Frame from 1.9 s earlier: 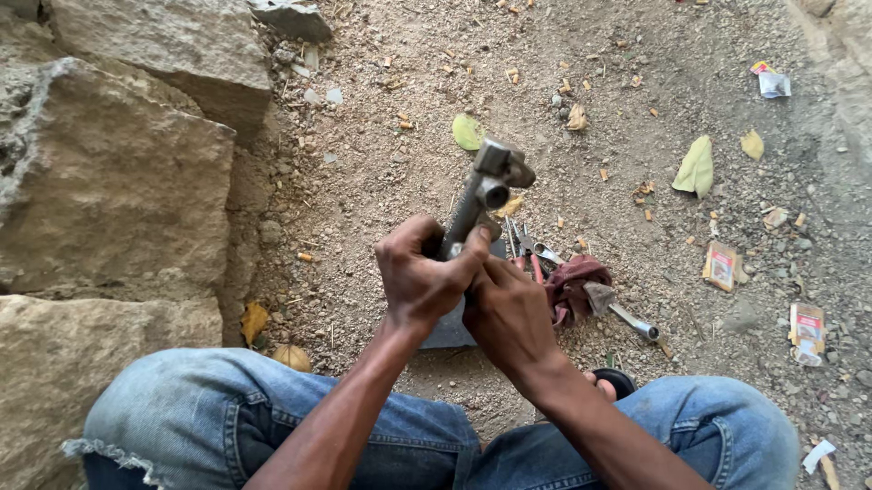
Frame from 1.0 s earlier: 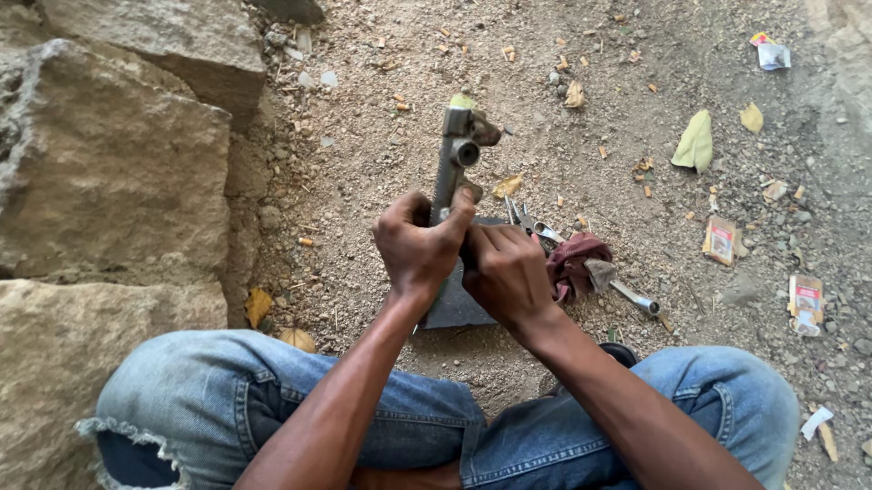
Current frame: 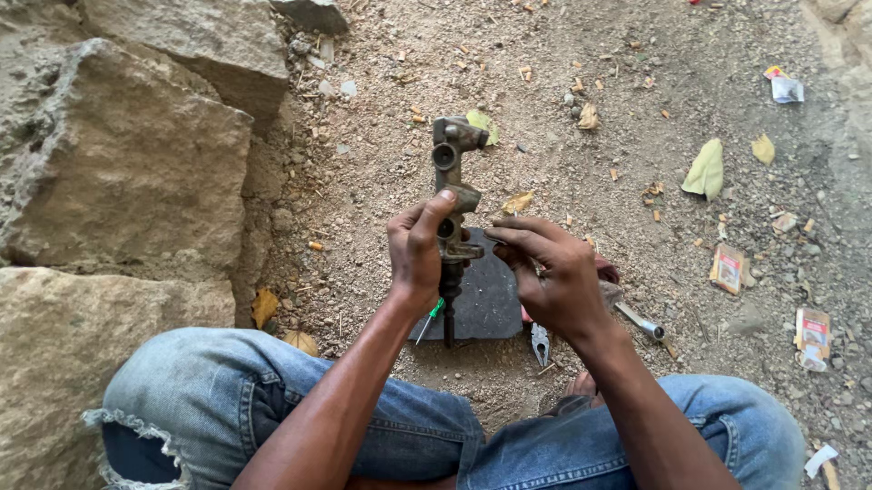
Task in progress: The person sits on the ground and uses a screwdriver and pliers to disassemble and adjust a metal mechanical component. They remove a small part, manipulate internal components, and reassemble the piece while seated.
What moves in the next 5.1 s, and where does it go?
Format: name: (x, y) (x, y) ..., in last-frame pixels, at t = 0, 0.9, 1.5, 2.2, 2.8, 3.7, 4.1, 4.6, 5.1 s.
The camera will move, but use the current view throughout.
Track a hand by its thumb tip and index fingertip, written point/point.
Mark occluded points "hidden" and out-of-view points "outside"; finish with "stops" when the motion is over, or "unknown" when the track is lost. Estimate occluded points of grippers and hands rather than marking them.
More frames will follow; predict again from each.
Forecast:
metal hydraulic cylinder with rubber boot and pushrod: (448, 229) (458, 236) (462, 239) (459, 226) (459, 238) (452, 242) (468, 256) (471, 265) (471, 266)
small dark piece of sandpaper: (496, 235) (471, 253) (470, 254) (525, 233) (486, 255) (475, 271) (520, 236) (497, 245) (516, 244)
left hand: (445, 202)/(462, 208) (462, 207)/(474, 212) (464, 211)/(476, 218) (450, 200)/(459, 207) (476, 207)/(457, 198) (473, 221)/(450, 205) (441, 194)/(477, 218) (483, 219)/(493, 243) (478, 218)/(487, 243)
right hand: (505, 252)/(488, 233) (481, 267)/(474, 256) (493, 272)/(475, 257) (527, 232)/(514, 224) (509, 267)/(490, 253) (489, 281)/(475, 268) (523, 240)/(513, 229) (522, 254)/(495, 247) (518, 252)/(514, 240)

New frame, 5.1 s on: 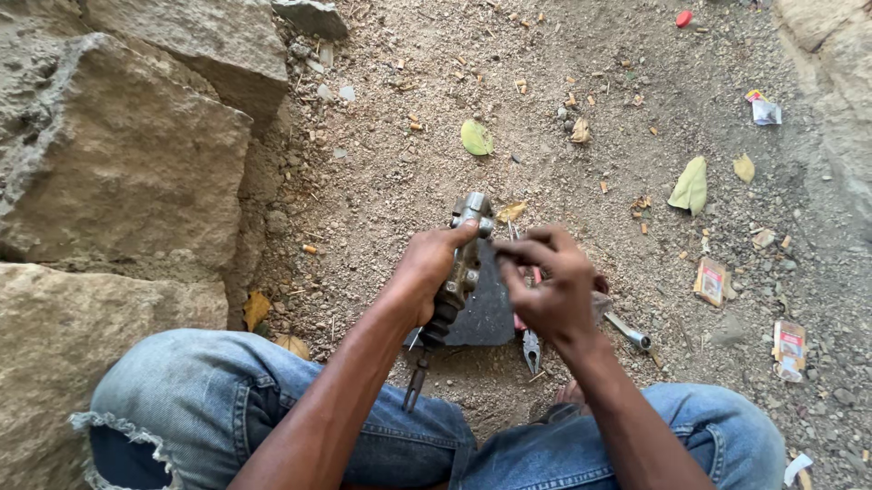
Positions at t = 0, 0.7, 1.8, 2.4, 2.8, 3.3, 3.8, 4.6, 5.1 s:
small dark piece of sandpaper: (504, 253) (491, 254) (484, 263) (484, 259) (485, 257) (486, 257) (495, 261) stops
left hand: (467, 226)/(475, 251) (465, 228)/(469, 235) (469, 238)/(468, 245) (468, 238)/(465, 247) (469, 238)/(459, 243) (470, 239)/(463, 245) (463, 232)/(461, 241) (467, 237)/(463, 244) (472, 237)/(471, 247)
right hand: (505, 261)/(502, 249) (490, 250)/(487, 238) (485, 255)/(484, 262) (485, 257)/(486, 263) (483, 266)/(485, 268) (488, 265)/(490, 270) (503, 247)/(501, 245) (492, 261)/(489, 248) (492, 254)/(488, 253)

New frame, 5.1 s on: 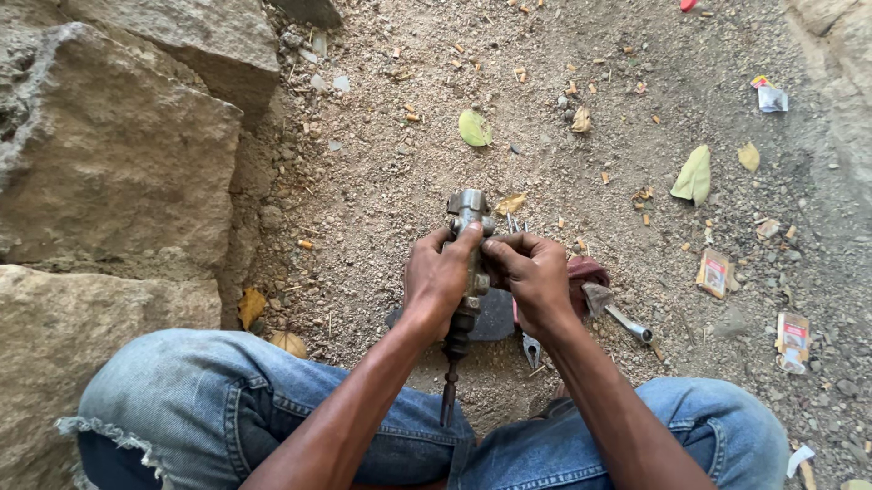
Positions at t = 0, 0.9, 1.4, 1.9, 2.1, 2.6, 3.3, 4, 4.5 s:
metal hydraulic cylinder with rubber boot and pushrod: (470, 274) (466, 273) (471, 274) (468, 275) (463, 275) (462, 274) (463, 278) (459, 277) (451, 270)
left hand: (472, 229)/(471, 239) (469, 224)/(470, 230) (474, 225)/(474, 237) (470, 228)/(469, 242) (467, 230)/(465, 245) (465, 228)/(464, 237) (468, 231)/(467, 240) (465, 230)/(467, 242) (461, 228)/(454, 229)
right hand: (493, 245)/(489, 245) (489, 248)/(488, 250) (495, 245)/(493, 245) (493, 245)/(491, 247) (480, 252)/(480, 256) (486, 248)/(484, 249) (480, 247)/(483, 253) (481, 254)/(482, 259) (482, 266)/(477, 262)

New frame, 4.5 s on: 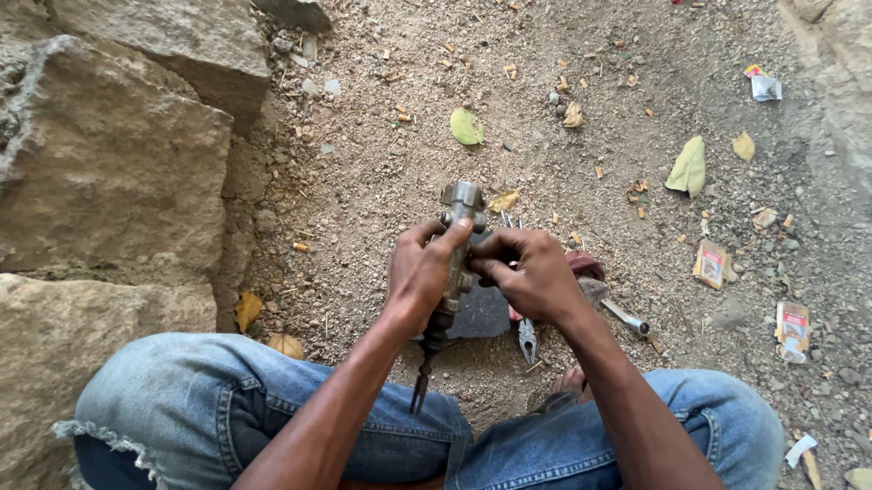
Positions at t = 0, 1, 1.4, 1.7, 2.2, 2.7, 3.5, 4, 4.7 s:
small dark piece of sandpaper: (480, 250) (483, 245) (482, 251) (483, 253) (480, 250) (478, 253) (477, 252) (502, 251) (500, 251)
right hand: (483, 265)/(478, 260) (484, 258)/(491, 247) (481, 250)/(492, 244) (477, 257)/(491, 243) (480, 263)/(490, 249) (478, 270)/(489, 258) (476, 269)/(494, 253) (491, 248)/(509, 240) (488, 244)/(497, 249)

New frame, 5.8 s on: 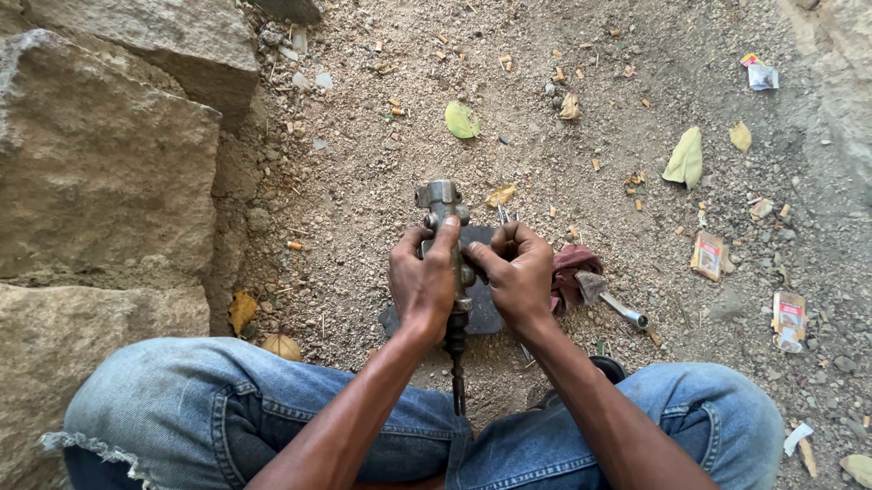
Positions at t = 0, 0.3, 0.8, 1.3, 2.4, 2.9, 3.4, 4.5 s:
small dark piece of sandpaper: (473, 257) (472, 264) (475, 258) (477, 260) (472, 262) (471, 258) (509, 217) (497, 217)
left hand: (448, 224)/(446, 237) (455, 231)/(446, 237) (449, 228)/(446, 239) (457, 225)/(457, 236) (454, 229)/(452, 242) (454, 225)/(449, 234) (461, 229)/(464, 243) (465, 238)/(469, 248)
right hand: (472, 246)/(489, 249) (473, 255)/(479, 233) (474, 246)/(497, 236) (483, 251)/(509, 218) (473, 260)/(488, 226) (476, 253)/(495, 236) (519, 206)/(537, 195) (504, 204)/(540, 199)

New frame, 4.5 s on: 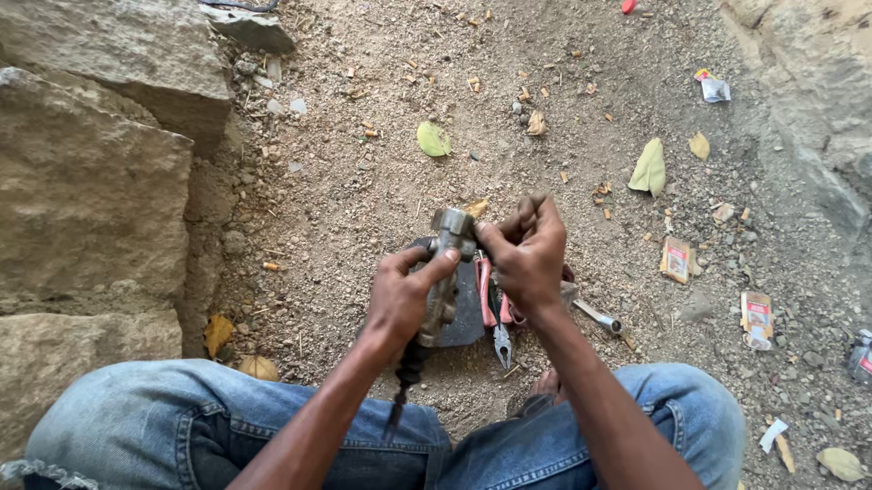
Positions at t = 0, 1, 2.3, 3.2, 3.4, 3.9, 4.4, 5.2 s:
metal hydraulic cylinder with rubber boot and pushrod: (436, 297) (437, 304) (433, 312) (434, 321) (437, 314) (436, 320) (433, 328) (441, 327)
small dark piece of sandpaper: (481, 233) (476, 242) (467, 244) (454, 258) (450, 245) (445, 250) (443, 251) (454, 255)
left hand: (451, 254)/(455, 264) (453, 266)/(444, 261) (456, 261)/(445, 285) (428, 241)/(434, 254) (417, 226)/(427, 255) (413, 236)/(430, 257) (414, 239)/(431, 262) (421, 235)/(438, 262)
right hand: (488, 220)/(522, 213) (479, 238)/(500, 214) (470, 236)/(495, 222) (456, 248)/(472, 236) (447, 239)/(467, 237) (446, 244)/(456, 240) (442, 252)/(446, 238) (453, 253)/(459, 244)

